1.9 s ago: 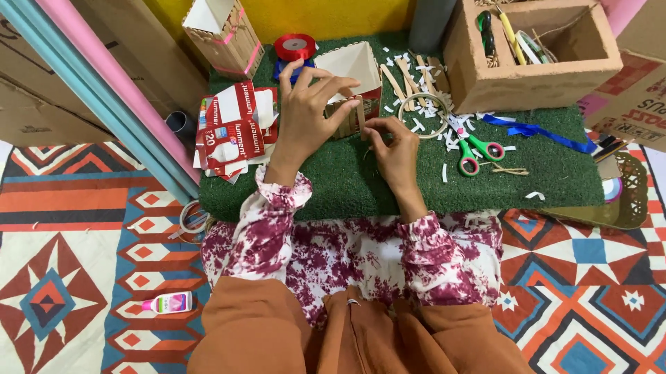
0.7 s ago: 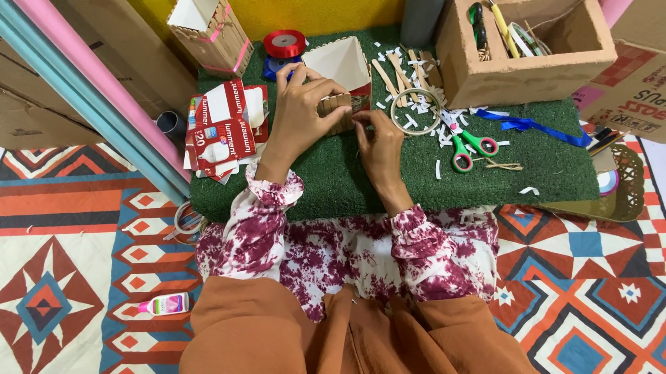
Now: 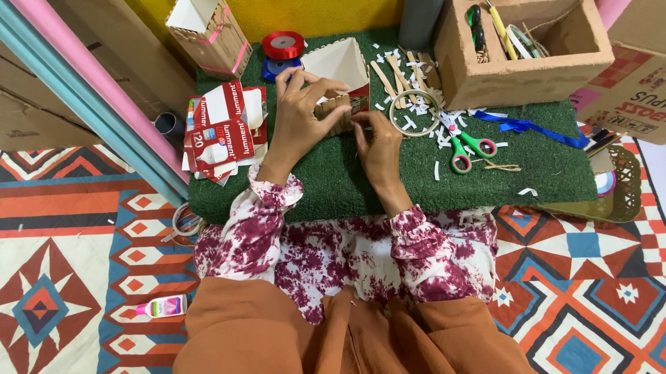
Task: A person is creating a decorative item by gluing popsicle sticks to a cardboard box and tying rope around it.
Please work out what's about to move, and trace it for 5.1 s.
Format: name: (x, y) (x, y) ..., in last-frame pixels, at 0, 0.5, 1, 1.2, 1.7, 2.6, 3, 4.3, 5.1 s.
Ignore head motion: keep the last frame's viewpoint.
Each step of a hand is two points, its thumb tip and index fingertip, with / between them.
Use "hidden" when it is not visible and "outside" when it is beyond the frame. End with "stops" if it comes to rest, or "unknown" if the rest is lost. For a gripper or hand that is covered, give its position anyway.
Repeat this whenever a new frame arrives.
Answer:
thin white tape roll: (415, 113) (415, 113) (415, 113) (415, 113) (415, 113) (415, 113) (415, 113) (415, 113) (402, 119)
left hand: (348, 104)/(345, 87) (337, 103)/(336, 103) (335, 108)/(341, 93) (339, 112)/(345, 81) (338, 105)/(346, 78) (323, 134)/(295, 86) (319, 134)/(291, 86) (319, 128)/(301, 104) (378, 142)/(373, 121)
right hand: (353, 125)/(352, 117) (354, 124)/(353, 117) (353, 124)/(352, 118) (353, 123)/(352, 119) (352, 123)/(353, 120) (355, 124)/(362, 98) (357, 125)/(361, 99) (368, 121)/(363, 103) (413, 138)/(412, 135)

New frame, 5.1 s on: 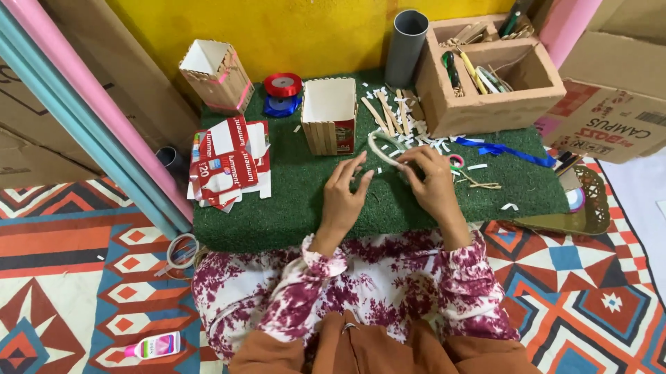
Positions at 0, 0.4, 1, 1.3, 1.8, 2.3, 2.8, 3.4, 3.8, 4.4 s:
thin white tape roll: (388, 150) (385, 159) (383, 159) (382, 160) (379, 158) (374, 158) (376, 159) (392, 160) stops
green-handled scissors: (450, 164) (450, 164) (427, 174) (426, 176) (421, 164) (395, 165) (376, 167) (392, 175) (407, 167) (407, 167)
right hand: (400, 166)/(399, 163) (392, 180)/(387, 178) (441, 188)/(440, 171) (446, 192)/(443, 174) (447, 184)/(448, 159) (424, 183)/(424, 151) (417, 178)/(406, 149) (422, 192)/(426, 165) (398, 167)/(396, 155) (389, 140)/(389, 141)

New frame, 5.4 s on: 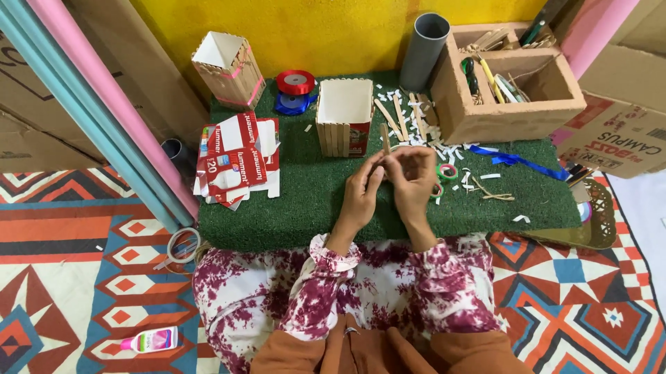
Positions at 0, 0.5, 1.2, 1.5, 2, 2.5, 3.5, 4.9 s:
wooden popsicle stick: (386, 142) (358, 160) (369, 164) (368, 165) (368, 166) (362, 166) (362, 167) (371, 165)
left hand: (381, 167)/(386, 152) (362, 161)/(361, 162) (369, 165)/(371, 165) (368, 166)/(369, 167) (368, 166)/(368, 171) (363, 166)/(365, 168) (359, 167)/(361, 161) (361, 172)/(358, 179)
right hand: (388, 154)/(407, 152) (380, 164)/(382, 161) (376, 161)/(378, 164) (374, 163)/(376, 166) (374, 167)/(374, 167) (379, 165)/(385, 168) (380, 167)/(383, 162) (375, 167)/(379, 169)

